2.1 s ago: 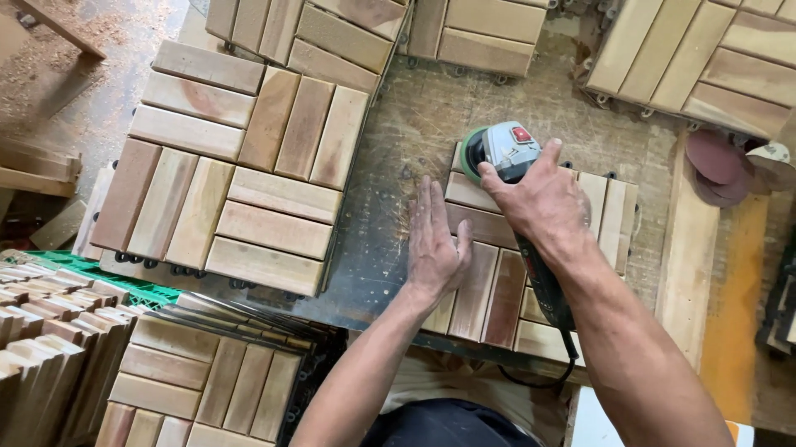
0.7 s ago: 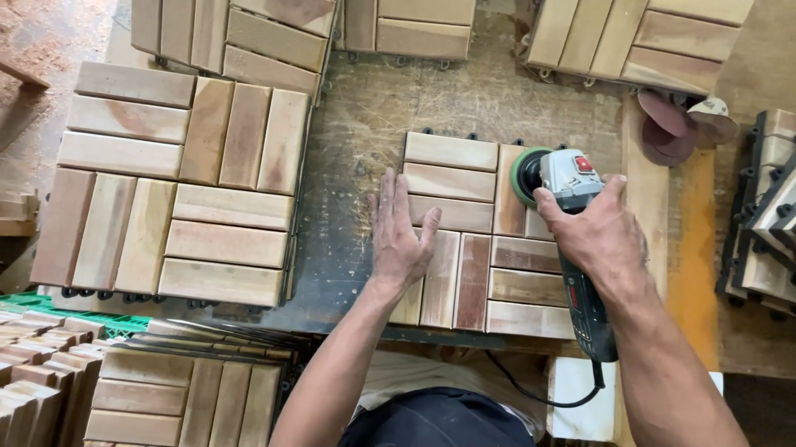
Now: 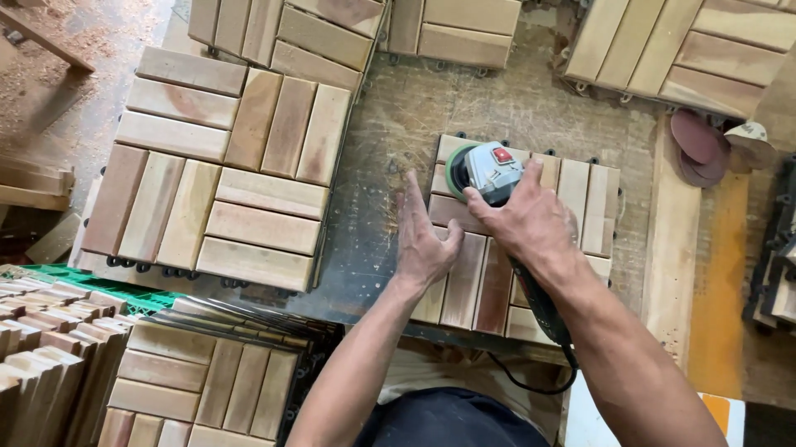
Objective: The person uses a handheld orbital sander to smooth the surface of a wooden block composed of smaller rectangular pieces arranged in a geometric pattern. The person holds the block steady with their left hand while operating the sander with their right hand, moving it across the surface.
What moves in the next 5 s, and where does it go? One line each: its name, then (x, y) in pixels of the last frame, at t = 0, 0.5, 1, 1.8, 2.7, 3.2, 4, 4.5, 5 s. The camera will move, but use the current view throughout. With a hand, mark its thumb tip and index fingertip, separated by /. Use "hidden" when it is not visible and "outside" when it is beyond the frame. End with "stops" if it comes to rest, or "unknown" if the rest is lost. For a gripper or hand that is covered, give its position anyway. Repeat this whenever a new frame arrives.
handheld sander with green pad: (498, 184) (601, 212) (646, 285) (649, 190) (653, 210) (648, 206) (654, 218) (671, 203) (667, 279)
left hand: (456, 225)/(413, 172) (491, 219)/(469, 168) (512, 193)/(499, 144) (507, 179)/(495, 143) (503, 177)/(496, 143) stops
right hand: (470, 192)/(530, 166) (570, 215)/(639, 204) (614, 283)/(678, 283) (619, 185)/(686, 191) (621, 205)/(701, 203) (617, 206)/(682, 204) (621, 219)/(692, 217) (637, 205)/(697, 202) (636, 281)/(700, 273)

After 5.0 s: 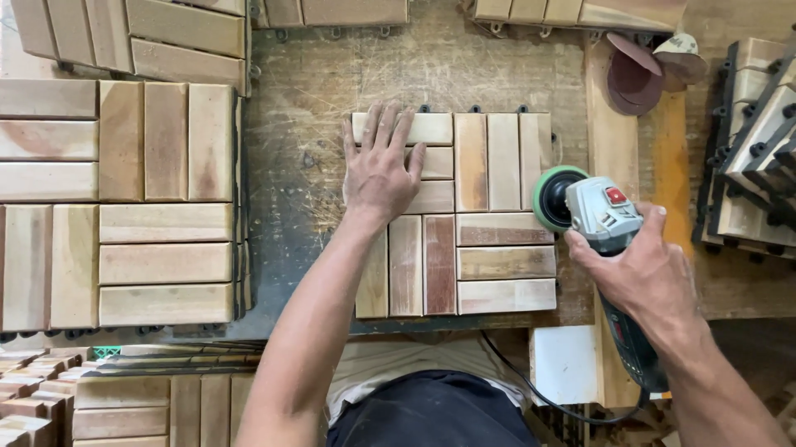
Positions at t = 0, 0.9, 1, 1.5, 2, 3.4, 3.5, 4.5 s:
handheld sander with green pad: (606, 226) (567, 185) (569, 208) (555, 157) (541, 132) (513, 208) (517, 223) (518, 198)
right hand: (573, 235)/(639, 212) (536, 196)/(600, 168) (538, 222)/(603, 191) (522, 170)/(589, 141) (511, 146)/(588, 95) (488, 226)/(547, 185) (493, 243)/(551, 196) (494, 219)/(548, 183)

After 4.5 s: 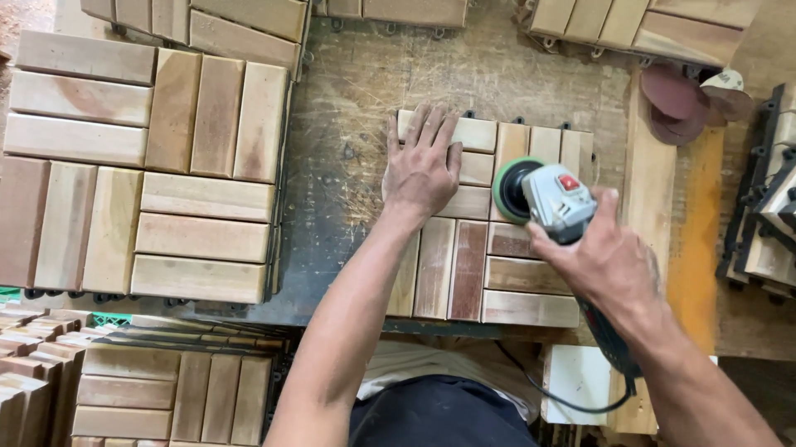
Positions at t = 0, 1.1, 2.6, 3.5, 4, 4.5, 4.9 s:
handheld sander with green pad: (561, 212) (545, 219) (558, 162) (546, 214) (562, 155) (525, 211) (533, 156)
left hand: (461, 147)/(455, 113) (449, 138)/(443, 108) (452, 137)/(444, 109) (451, 136)/(444, 108) (451, 135)/(444, 109) (426, 144)/(411, 116) (407, 229)/(386, 191)
right hand: (535, 230)/(591, 200) (521, 237)/(576, 203) (528, 174)/(603, 142) (517, 232)/(579, 195) (531, 165)/(620, 127) (495, 231)/(554, 192) (500, 168)/(576, 131)

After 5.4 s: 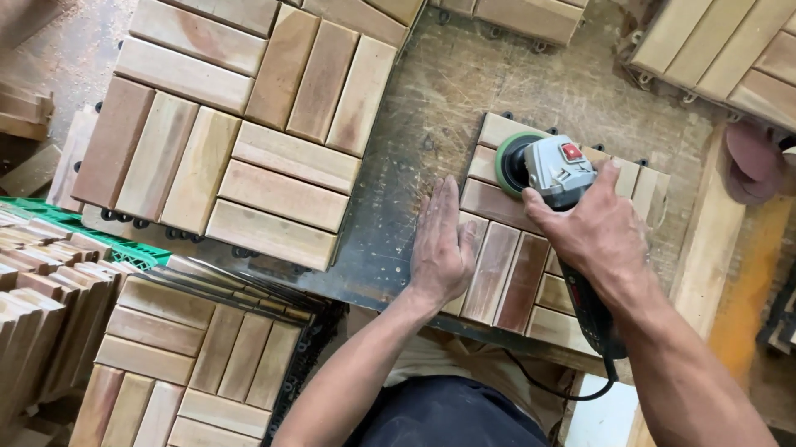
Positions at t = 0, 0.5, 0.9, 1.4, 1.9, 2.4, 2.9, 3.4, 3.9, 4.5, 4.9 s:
handheld sander with green pad: (562, 183) (544, 169) (628, 208) (557, 228) (581, 227) (704, 281) (557, 277) (520, 289) (492, 285) (544, 246) (532, 314)
left hand: (470, 225)/(451, 183) (472, 222)/(454, 182) (467, 224)/(454, 182) (456, 226)/(440, 181) (467, 225)/(450, 183) (477, 228)/(465, 187) (472, 230)/(469, 190) (426, 208)/(457, 180) (395, 198)/(441, 171) (403, 197)/(445, 172) (426, 204)/(454, 178)
right hand: (527, 191)/(605, 168) (513, 183)/(578, 156) (591, 201)/(658, 196) (526, 232)/(587, 207) (554, 229)/(614, 213) (674, 265)/(734, 281) (530, 294)/(599, 256) (498, 318)/(555, 266) (471, 321)/(523, 264) (519, 273)/(578, 226) (511, 347)/(565, 292)

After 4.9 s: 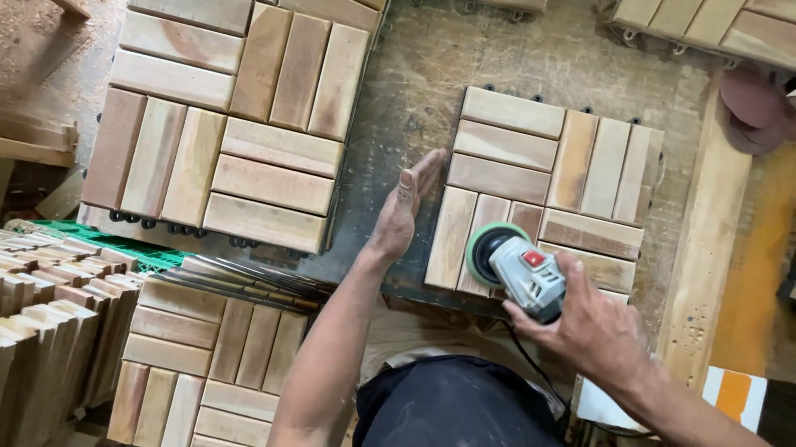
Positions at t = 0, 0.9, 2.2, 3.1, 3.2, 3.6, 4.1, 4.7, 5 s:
handheld sander with green pad: (529, 281) (575, 265) (678, 272) (592, 306) (615, 307) (696, 316) (620, 301) (594, 304) (600, 347)
left hand: (406, 176)/(437, 152) (479, 179)/(459, 136) (513, 210)/(493, 153) (503, 282)/(497, 225) (504, 279)/(496, 223) (536, 210)/(526, 151) (552, 174)/(553, 121) stops
right hand: (509, 315)/(561, 256) (552, 294)/(610, 251) (647, 271)/(714, 270) (562, 325)/(631, 295) (584, 323)/(651, 303) (659, 311)/(733, 324) (590, 310)/(659, 295) (563, 326)/(628, 294) (568, 373)/(638, 337)

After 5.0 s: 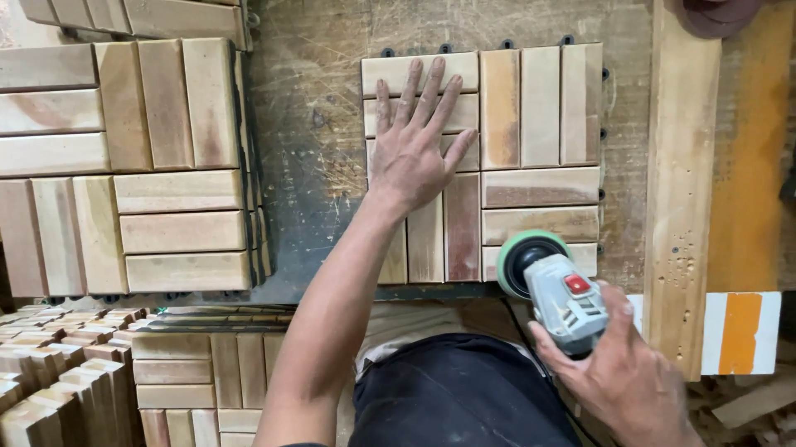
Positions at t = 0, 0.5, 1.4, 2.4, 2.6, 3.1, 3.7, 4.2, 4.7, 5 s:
handheld sander with green pad: (567, 310) (619, 294) (602, 85) (546, 145) (510, 119) (665, 47) (493, 40) (420, 61) (714, 125) (728, 180)
square wooden slat tile: (480, 171) (482, 170) (484, 172) (483, 173) (482, 173) (482, 174) (478, 174) (478, 174) (486, 173) (430, 151)
left hand: (475, 133)/(460, 76) (473, 132)/(461, 74) (514, 292)/(496, 215) (467, 251)/(411, 204) (467, 253)/(409, 206) (458, 213)/(380, 166) (455, 211)/(375, 166) (452, 213)/(378, 168) (534, 275)/(507, 212) (417, 210)/(411, 152)
right hand: (536, 346)/(608, 290) (581, 310)/(662, 280) (559, 93)/(655, 67) (509, 164)/(595, 122) (477, 142)/(558, 92) (618, 45)/(739, 16) (450, 50)/(552, 0) (379, 74)/(470, 14) (683, 92)/(757, 61) (717, 148)/(771, 106)

